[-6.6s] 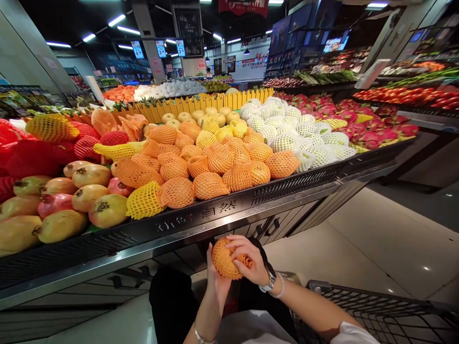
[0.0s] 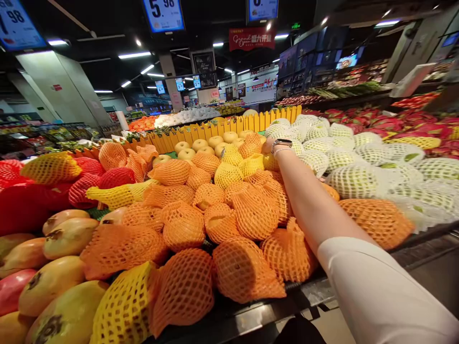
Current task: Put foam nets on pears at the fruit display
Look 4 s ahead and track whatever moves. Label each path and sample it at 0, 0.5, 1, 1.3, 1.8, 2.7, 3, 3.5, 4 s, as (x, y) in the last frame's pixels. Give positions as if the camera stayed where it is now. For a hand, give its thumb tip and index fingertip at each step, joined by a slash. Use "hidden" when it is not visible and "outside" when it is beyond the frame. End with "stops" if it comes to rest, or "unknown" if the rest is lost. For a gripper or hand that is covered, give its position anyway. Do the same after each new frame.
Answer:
yellow pear: hidden (280, 125) (384, 300) outside outside outside outside outside outside

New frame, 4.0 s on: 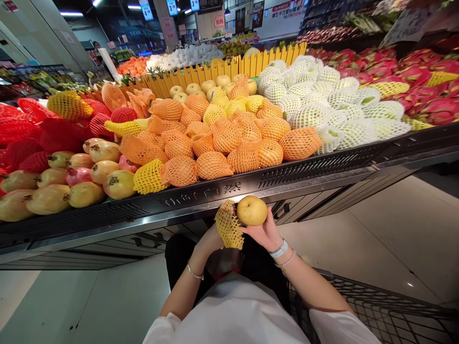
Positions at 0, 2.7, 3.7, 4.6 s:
yellow foam net: (229, 225) (235, 218) (241, 225) (227, 228)
yellow pear: (252, 211) (237, 217) (241, 225) (227, 229)
left hand: (234, 232)/(241, 217) (241, 228)/(241, 214) (241, 223)/(236, 213) (221, 222)/(229, 216)
right hand: (268, 204)/(245, 202) (245, 215)/(237, 212) (242, 215)/(241, 216) (232, 234)/(230, 215)

